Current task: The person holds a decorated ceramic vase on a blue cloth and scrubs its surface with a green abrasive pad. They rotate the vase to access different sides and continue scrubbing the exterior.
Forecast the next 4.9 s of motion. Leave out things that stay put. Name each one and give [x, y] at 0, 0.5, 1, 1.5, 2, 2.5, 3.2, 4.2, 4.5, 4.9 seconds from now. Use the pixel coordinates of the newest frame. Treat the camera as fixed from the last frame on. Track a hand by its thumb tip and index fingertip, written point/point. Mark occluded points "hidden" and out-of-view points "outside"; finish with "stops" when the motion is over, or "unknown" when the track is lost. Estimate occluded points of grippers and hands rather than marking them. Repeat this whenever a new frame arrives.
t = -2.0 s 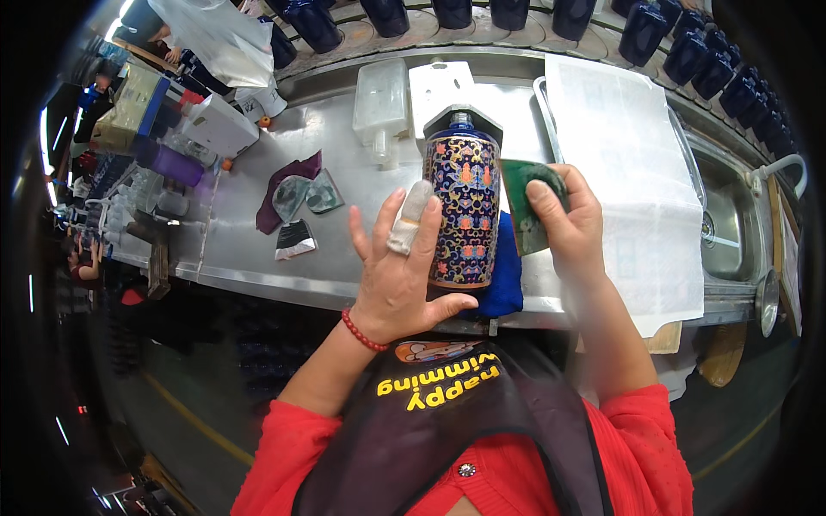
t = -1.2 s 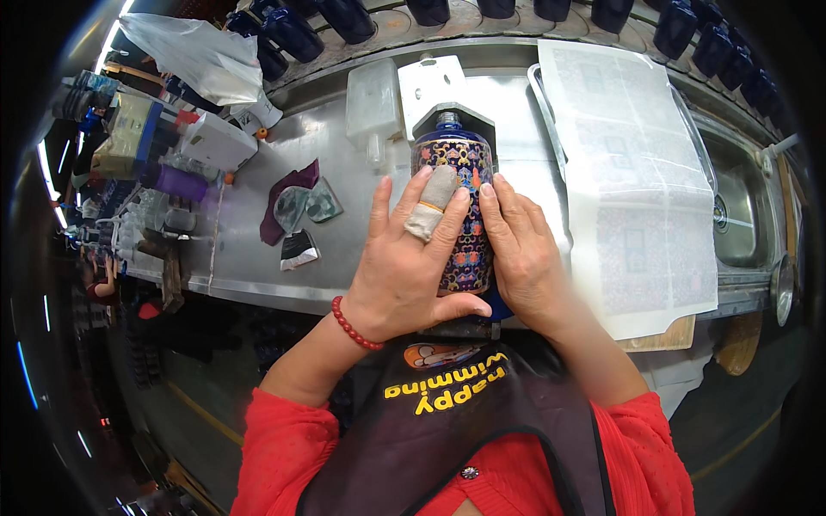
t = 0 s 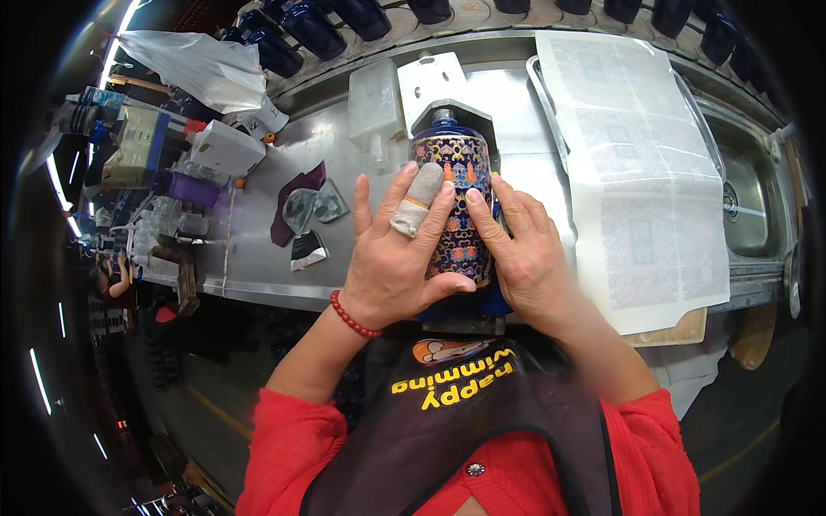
green abrasive pad: hidden hidden hidden [493, 180] [460, 325] [472, 169] [461, 316] [473, 313] [471, 269] [491, 94]
left hand: [477, 288]/[446, 187] [475, 274]/[437, 164] [479, 280]/[463, 171] [476, 337]/[484, 270] [463, 279]/[415, 214] [455, 273]/[414, 209] [458, 275]/[413, 204] [475, 289]/[426, 209] stops
right hand: [492, 247]/[474, 194] [495, 232]/[476, 176] [497, 229]/[475, 175] [506, 206]/[493, 184] [478, 309]/[472, 305] [497, 190]/[483, 174] [483, 304]/[474, 306] [480, 292]/[469, 279] [479, 269]/[461, 261] [486, 111]/[479, 92]

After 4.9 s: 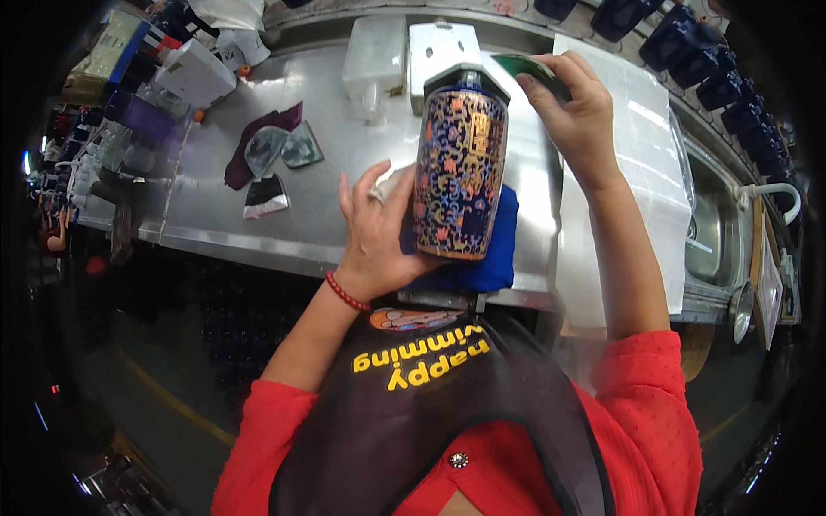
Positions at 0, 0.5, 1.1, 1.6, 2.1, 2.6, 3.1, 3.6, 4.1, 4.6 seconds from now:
green abrasive pad: [530, 74] [469, 307] [523, 249] [482, 282] [480, 279] [499, 262] [487, 256] [471, 256] [494, 258] [460, 276]
left hand: [449, 258]/[416, 170] [450, 257]/[418, 166] [436, 244]/[412, 163] [425, 236]/[416, 158] [446, 241]/[415, 156] [458, 249]/[408, 149] [443, 246]/[408, 152] [434, 255]/[407, 159] [444, 258]/[412, 154] [439, 236]/[411, 152]
right hand: [519, 87]/[519, 67] [489, 307]/[476, 298] [516, 253]/[522, 243] [488, 294]/[489, 275] [489, 283]/[493, 267] [503, 254]/[510, 241] [489, 244]/[497, 233] [470, 247]/[484, 238] [486, 251]/[496, 238] [478, 300]/[476, 291]

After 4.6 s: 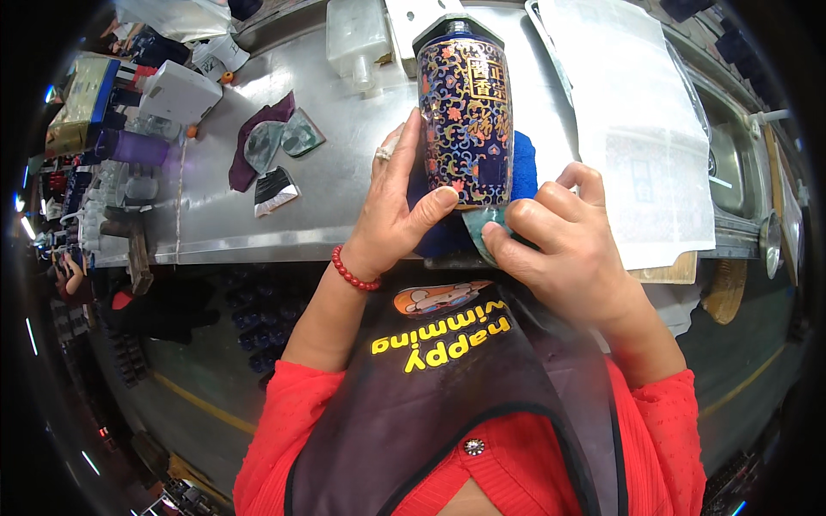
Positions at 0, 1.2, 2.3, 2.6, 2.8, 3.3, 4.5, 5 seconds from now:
green abrasive pad: [488, 231] [554, 208] [527, 207] [544, 197] [552, 198] [534, 213] hidden hidden
left hand: [458, 193]/[412, 114] [442, 235]/[477, 231] [464, 217]/[436, 130] [470, 217]/[436, 122] [475, 211]/[421, 114] [479, 209]/[419, 125] [478, 200]/[419, 127] [471, 202]/[417, 127]
right hand: [511, 253]/[507, 244] [556, 195]/[553, 189] [517, 211]/[526, 192] [531, 205]/[538, 181] [541, 202]/[552, 174] [525, 230]/[481, 199] [544, 233]/[498, 199] [543, 231]/[500, 196]

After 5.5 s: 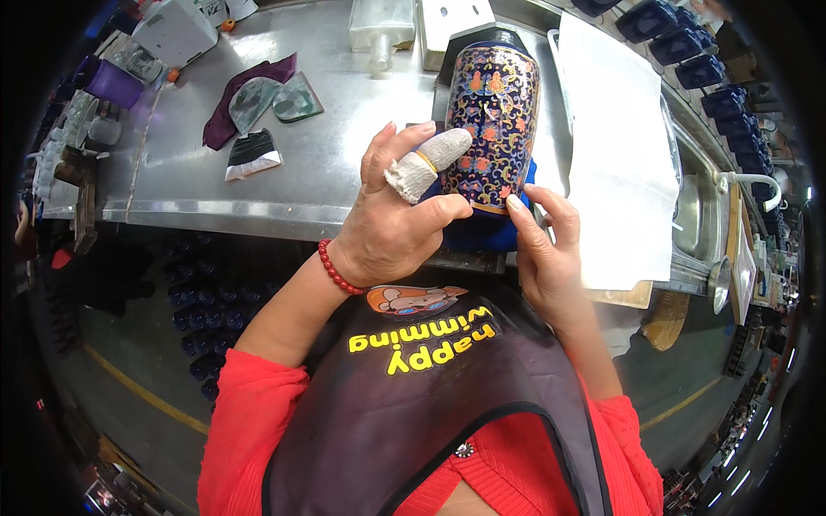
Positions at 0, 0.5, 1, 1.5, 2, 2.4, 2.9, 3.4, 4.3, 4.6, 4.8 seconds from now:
green abrasive pad: hidden hidden [532, 216] [540, 215] [537, 219] [551, 221] [537, 220] [538, 217] [509, 204] [538, 232] [529, 217]
left hand: [432, 210]/[469, 205] [435, 209]/[465, 202] [440, 210]/[446, 184] [462, 197]/[437, 145] [471, 196]/[439, 138] [492, 205]/[442, 126] [474, 217]/[438, 120] [466, 255]/[455, 184] [479, 216]/[445, 121] [471, 210]/[442, 123] [470, 196]/[438, 121]
right hand: [531, 248]/[505, 200] [532, 248]/[507, 201] [516, 240]/[487, 201] [519, 235]/[484, 202] [520, 236]/[482, 210] [525, 244]/[508, 201] [519, 243]/[495, 208] [517, 236]/[485, 206] [522, 224]/[522, 206] [523, 239]/[530, 223] [523, 209]/[532, 202]

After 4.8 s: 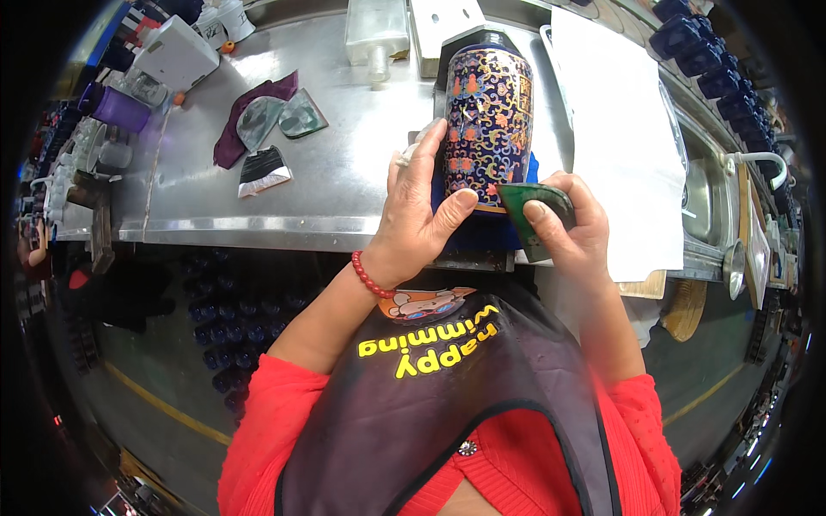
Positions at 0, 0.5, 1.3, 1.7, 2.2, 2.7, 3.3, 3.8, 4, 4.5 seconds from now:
green abrasive pad: [533, 214] [533, 213] [526, 215] [525, 219] [540, 76] [556, 96] [534, 82] [570, 80] hidden hidden
left hand: [473, 197]/[437, 126] [483, 260]/[478, 203] [545, 216]/[506, 111] [537, 162]/[497, 67] [499, 121]/[464, 56] [470, 144]/[430, 74] [473, 222]/[442, 123] [498, 229]/[469, 108] [505, 156]/[488, 75] [516, 129]/[503, 61]
right hand: [527, 206]/[535, 199] [526, 201]/[530, 195] [520, 210]/[527, 197] [522, 210]/[525, 193] [538, 60]/[541, 60] [557, 70]/[547, 68] [527, 42]/[522, 39] [563, 64]/[551, 36] [562, 110]/[537, 60] [547, 121]/[520, 71]

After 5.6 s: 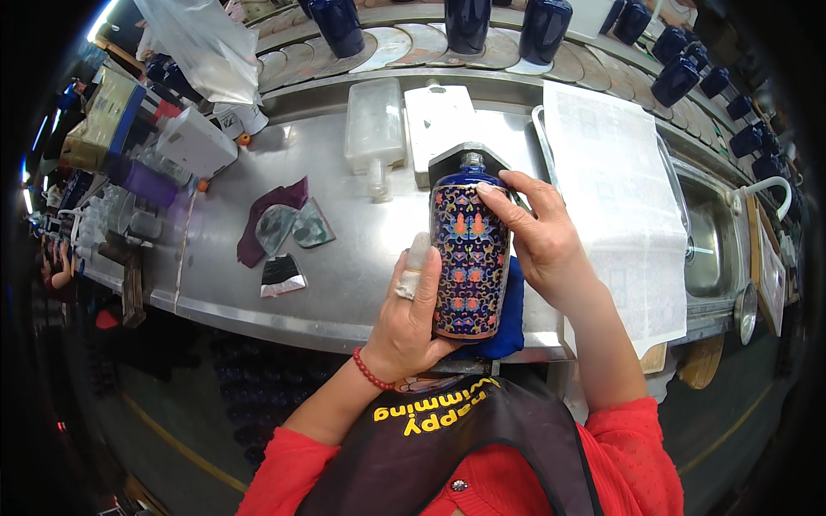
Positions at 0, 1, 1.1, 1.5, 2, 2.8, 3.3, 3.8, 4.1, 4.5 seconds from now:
left hand: [474, 339]/[436, 247] [448, 192]/[464, 181] [449, 193]/[464, 181] [443, 198]/[464, 185] [447, 190]/[467, 179] [443, 194]/[463, 181] [442, 199]/[471, 184] [449, 196]/[469, 183] [447, 193]/[461, 179] [472, 186]/[468, 176]
right hand: [525, 221]/[488, 182] [529, 226]/[491, 180] [528, 227]/[490, 182] [533, 223]/[489, 182] [534, 216]/[498, 172] [528, 216]/[486, 191] [534, 215]/[499, 192] [540, 194]/[516, 159] [548, 179]/[534, 137] [540, 202]/[518, 167]

